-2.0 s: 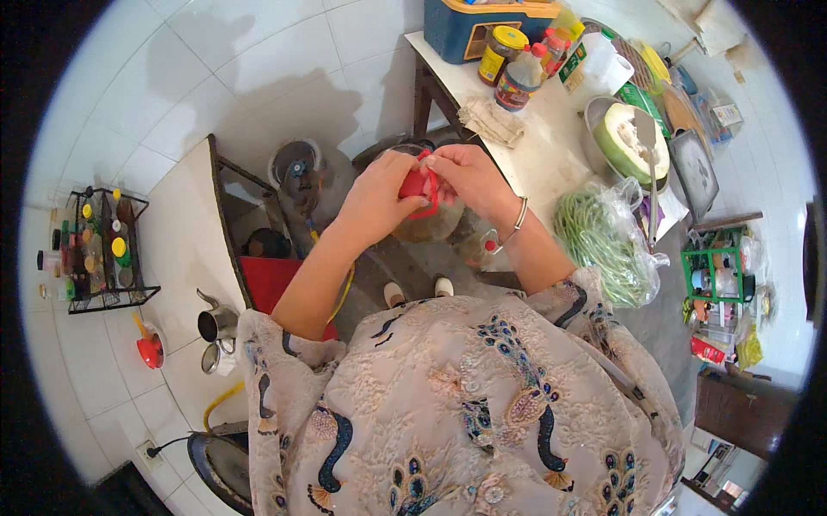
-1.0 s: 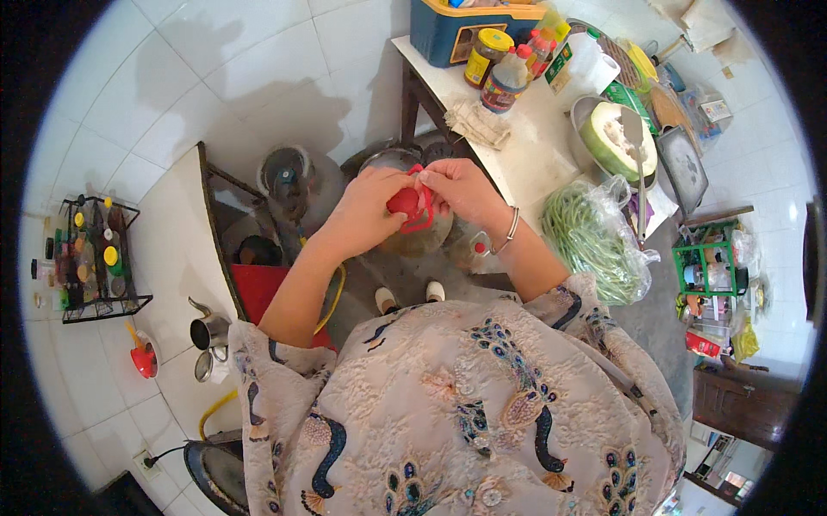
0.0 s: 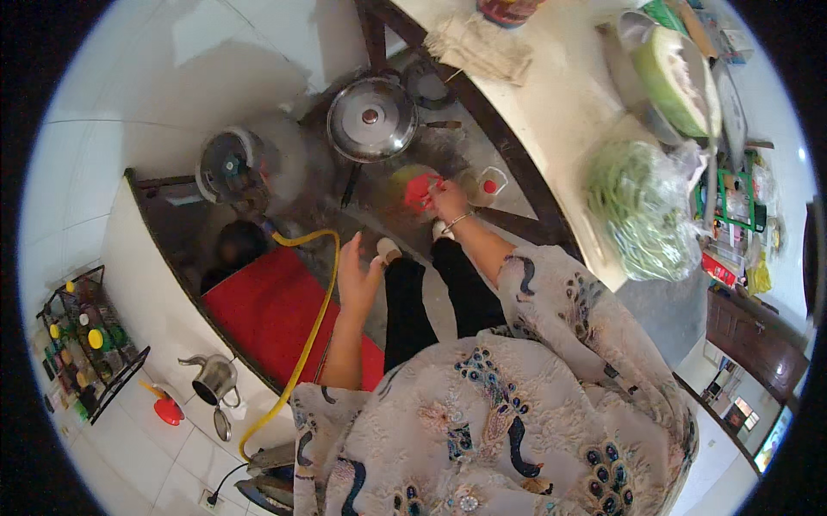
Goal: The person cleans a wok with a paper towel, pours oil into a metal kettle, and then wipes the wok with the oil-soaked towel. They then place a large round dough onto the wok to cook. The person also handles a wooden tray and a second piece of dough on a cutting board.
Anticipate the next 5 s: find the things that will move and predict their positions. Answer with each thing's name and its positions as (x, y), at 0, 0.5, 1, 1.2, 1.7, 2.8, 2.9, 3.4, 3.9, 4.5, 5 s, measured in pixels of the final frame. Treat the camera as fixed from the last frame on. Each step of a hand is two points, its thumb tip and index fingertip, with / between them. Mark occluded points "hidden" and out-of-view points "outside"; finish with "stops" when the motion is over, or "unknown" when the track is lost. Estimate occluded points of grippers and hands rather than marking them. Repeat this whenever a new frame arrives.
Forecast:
large oil jug with red cap and red handle: (411, 193) (445, 157) (445, 154) (445, 154) hidden hidden hidden hidden hidden hidden hidden
clear jug with red cap and white handle: (488, 191) (488, 191) (470, 170) (472, 173) hidden hidden hidden hidden hidden hidden hidden
small metal oil kettle: (215, 379) (215, 379) (215, 379) (215, 379) (215, 379) (209, 379) (208, 377) (212, 375) (202, 366) (195, 346) (193, 355)
left hand: (375, 260)/(355, 234) (337, 285)/(325, 282) (347, 284)/(336, 278) (336, 280)/(324, 274) (298, 326)/(251, 316) (239, 435)/(222, 432) (251, 428)/(233, 423) (242, 427)/(231, 422) (286, 403)/(277, 401) (234, 383)/(231, 387) (190, 365)/(208, 366)
right hand: (429, 183)/(429, 191) (465, 150)/(465, 154) (475, 143)/(485, 142) (467, 144)/(484, 136) (333, 234)/(305, 191) (242, 383)/(237, 381) (241, 385)/(237, 382) (244, 376)/(241, 378) (232, 363)/(230, 348) (196, 322)/(205, 316) (177, 325)/(203, 319)

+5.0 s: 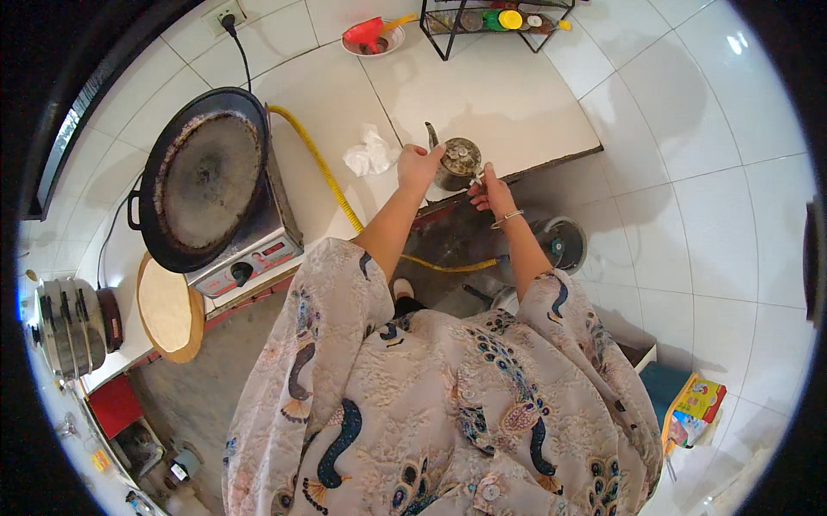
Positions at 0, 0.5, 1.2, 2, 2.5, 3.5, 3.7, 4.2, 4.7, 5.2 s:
small metal oil kettle: (456, 163) (452, 164) (455, 163) (441, 139) (336, 119) (191, 102) (192, 101) (191, 101) (196, 78) (330, 32)
crumpled white paper towel: (371, 154) (371, 154) (379, 163) (366, 219) (313, 264) (167, 283) (169, 282) (160, 288) (160, 291) (204, 271)
left hand: (443, 146)/(424, 156) (438, 145)/(422, 152) (376, 170)/(368, 176) (358, 224)/(356, 217) (300, 275)/(303, 262) (158, 295)/(157, 279) (160, 292)/(161, 278) (152, 298)/(151, 282) (152, 299)/(151, 284) (188, 280)/(194, 266)
right hand: (489, 164)/(475, 188) (481, 166)/(472, 190) (477, 178)/(475, 191) (482, 151)/(483, 167) (382, 103)/(397, 123) (205, 75)/(224, 84) (203, 72)/(218, 81) (198, 74)/(215, 79) (208, 54)/(223, 66) (362, 24)/(370, 46)

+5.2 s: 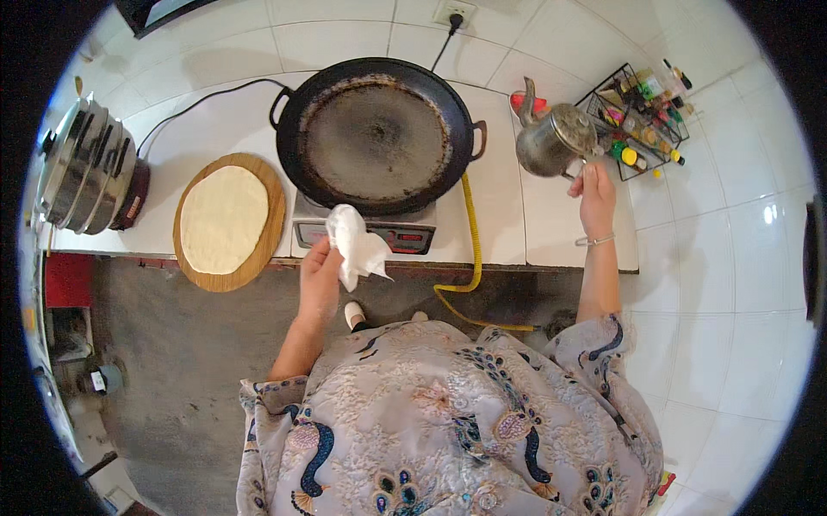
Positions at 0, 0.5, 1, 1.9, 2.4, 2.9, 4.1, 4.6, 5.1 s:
small metal oil kettle: (556, 141) (562, 229) (560, 229) (575, 230) (575, 230) (564, 226) (491, 115) (484, 123) (456, 92)
crumpled white paper towel: (357, 245) (481, 275) (492, 246) (499, 254) (504, 237) (493, 245) (482, 252) (480, 253) (475, 251)
left hand: (341, 246)/(351, 236) (477, 271)/(476, 273) (488, 251)/(489, 247) (491, 253)/(490, 256) (502, 245)/(496, 243) (492, 250)/(484, 247) (483, 259)/(477, 253) (479, 262)/(474, 256) (474, 261)/(470, 254)
right hand: (588, 165)/(579, 177) (570, 250)/(561, 255) (566, 248)/(558, 253) (512, 248)/(510, 244) (544, 248)/(543, 248) (565, 246)/(558, 251) (527, 110)/(531, 128) (520, 112)/(527, 129) (490, 78)/(502, 97)

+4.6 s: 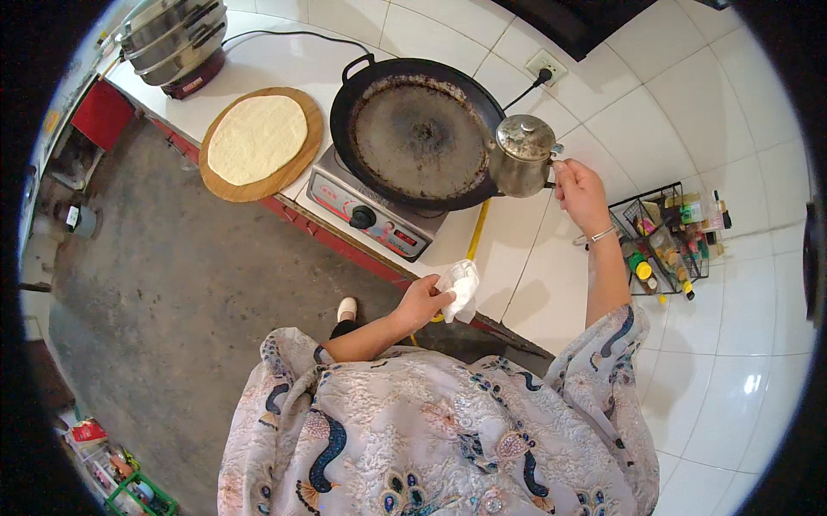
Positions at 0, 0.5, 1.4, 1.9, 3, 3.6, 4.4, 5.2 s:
small metal oil kettle: (521, 155) (510, 120) (530, 157) (497, 100) (540, 168) (548, 317) stops
crumpled white paper towel: (459, 289) (455, 285) (462, 292) (452, 289) (469, 298) (491, 297) (510, 277) (506, 289)
left hand: (453, 296)/(452, 289) (449, 294)/(449, 287) (455, 297)/(453, 295) (448, 294)/(446, 290) (459, 302)/(460, 294) (481, 300)/(480, 289) (492, 302)/(490, 278) (223, 187)/(240, 189)
right hand: (558, 164)/(558, 184) (544, 123)/(548, 146) (567, 159)/(572, 180) (533, 104)/(536, 128) (574, 199)/(563, 217) (549, 341)/(538, 347) (541, 340)/(536, 337) (405, 292)/(404, 290)

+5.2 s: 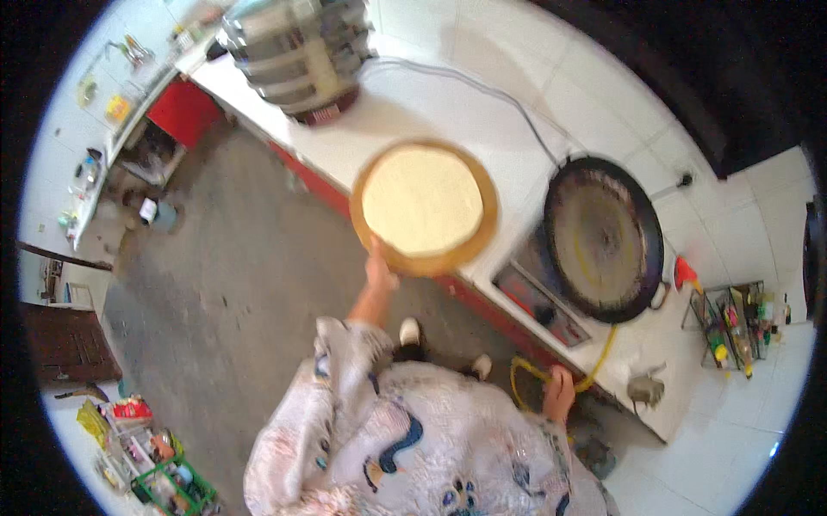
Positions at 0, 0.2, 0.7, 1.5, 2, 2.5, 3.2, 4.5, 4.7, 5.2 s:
round wooden board: (424, 206) (411, 200) (382, 263) (394, 315) (438, 340) (504, 336) (547, 307) (570, 271) (568, 305) (605, 344)
large round flat dough: (421, 199) (409, 192) (374, 259) (404, 316) (441, 334) (501, 324) (551, 309) (567, 248) (567, 300) (608, 327)
left hand: (376, 241)/(389, 242) (357, 226)/(369, 221) (274, 277)/(296, 262) (275, 272)/(308, 265) (341, 262)/(376, 257) (413, 238)/(443, 244) (423, 239)/(455, 235) (488, 163)/(518, 180) (514, 190)/(538, 210) (578, 223)/(589, 246)
right hand: (560, 374)/(556, 369) (554, 352)/(547, 353) (526, 257)/(486, 257) (531, 337)/(511, 321) (571, 377)/(559, 353) (604, 378)/(588, 359) (640, 329)/(623, 313) (662, 335)/(645, 311) (630, 379)/(619, 357) (637, 424)/(632, 400)

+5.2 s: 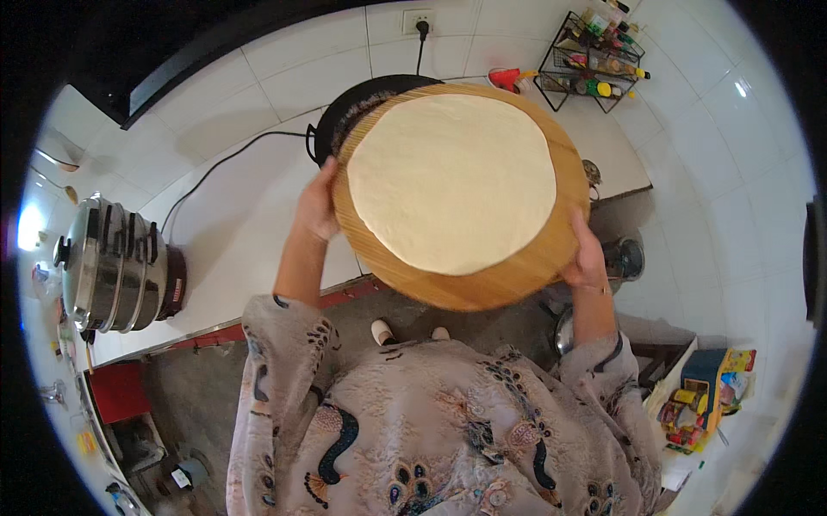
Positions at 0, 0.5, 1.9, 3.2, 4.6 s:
round wooden board: (460, 197) (456, 200) (410, 200) (213, 242) (294, 243)
large round flat dough: (451, 183) (451, 183) (409, 187) (202, 238) (281, 235)
left hand: (331, 160)/(363, 159) (314, 190)/(357, 173) (276, 226)/(312, 204) (171, 345)/(176, 303) (208, 324)/(219, 291)
right hand: (580, 208)/(553, 198) (570, 215)/(543, 203) (539, 230)/(514, 210) unknown

